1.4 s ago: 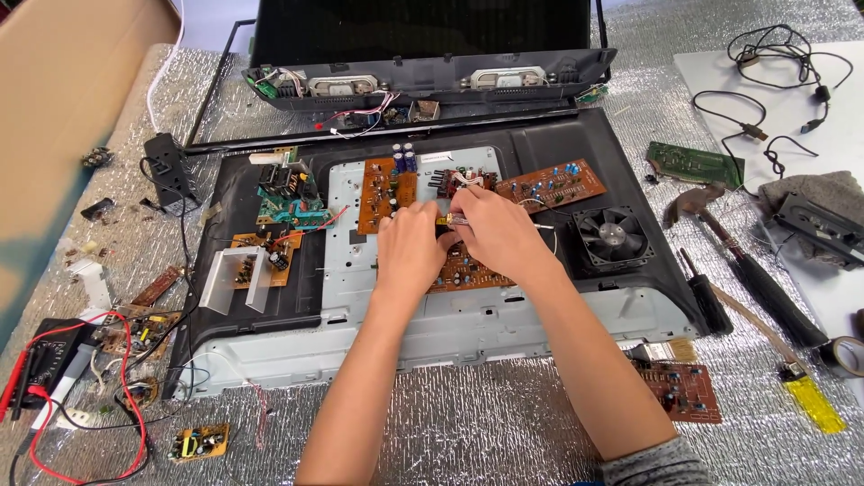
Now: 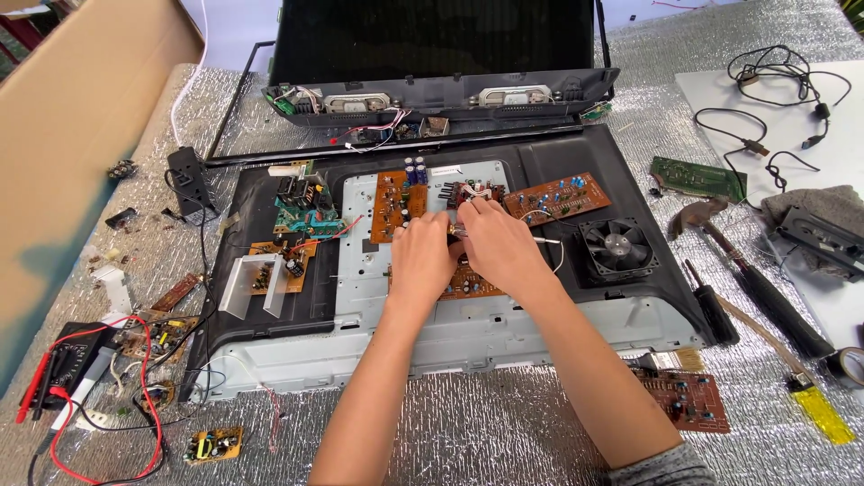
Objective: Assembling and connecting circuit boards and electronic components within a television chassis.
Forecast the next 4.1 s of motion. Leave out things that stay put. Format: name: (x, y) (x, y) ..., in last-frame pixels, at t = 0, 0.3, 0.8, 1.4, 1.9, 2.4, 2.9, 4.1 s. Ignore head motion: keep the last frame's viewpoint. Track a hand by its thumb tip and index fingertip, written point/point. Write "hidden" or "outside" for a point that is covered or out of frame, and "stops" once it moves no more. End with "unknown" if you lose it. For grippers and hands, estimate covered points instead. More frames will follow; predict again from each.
clear tester screwdriver with gold cap: (463, 232) (462, 234) (463, 234) (464, 234) (464, 232) (466, 231) (465, 232) (517, 194)
right hand: (473, 235)/(465, 226) (472, 236)/(464, 224) (471, 238)/(466, 225) (472, 235)/(469, 228) (476, 235)/(469, 225) (477, 233)/(471, 225) (477, 234)/(473, 226) (494, 191)/(525, 125)

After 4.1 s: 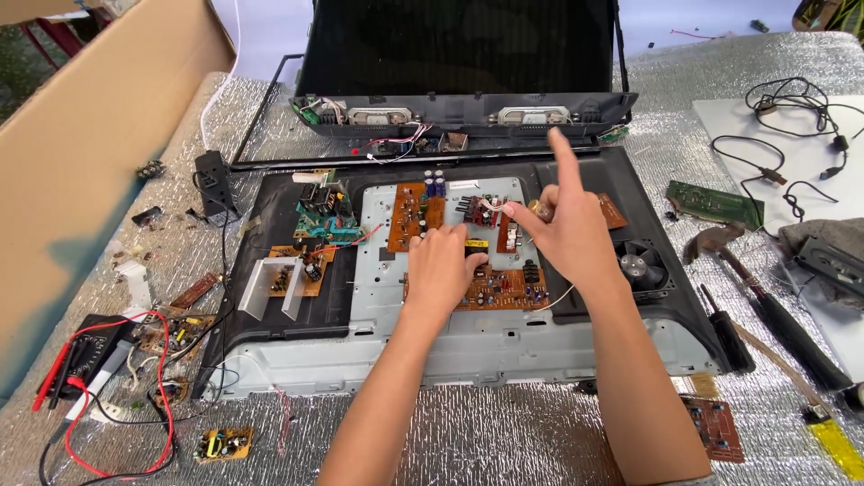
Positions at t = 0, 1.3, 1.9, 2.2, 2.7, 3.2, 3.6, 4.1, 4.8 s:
clear tester screwdriver with gold cap: (537, 209) (512, 234) (525, 226) (525, 215) (530, 217) (508, 224) (506, 227) (505, 222) (555, 212)
left hand: (480, 259)/(461, 243) (479, 263)/(463, 245) (470, 254)/(461, 242) (475, 247)/(460, 256) (460, 251)/(475, 232) (457, 252)/(476, 236) (458, 253)/(479, 238) (458, 254)/(478, 241) (461, 252)/(480, 246)
right hand: (514, 205)/(547, 144) (498, 228)/(505, 244) (497, 212)/(523, 246) (508, 203)/(522, 229) (533, 184)/(527, 209) (498, 202)/(507, 213) (490, 209)/(504, 220) (495, 212)/(506, 211) (548, 195)/(559, 195)

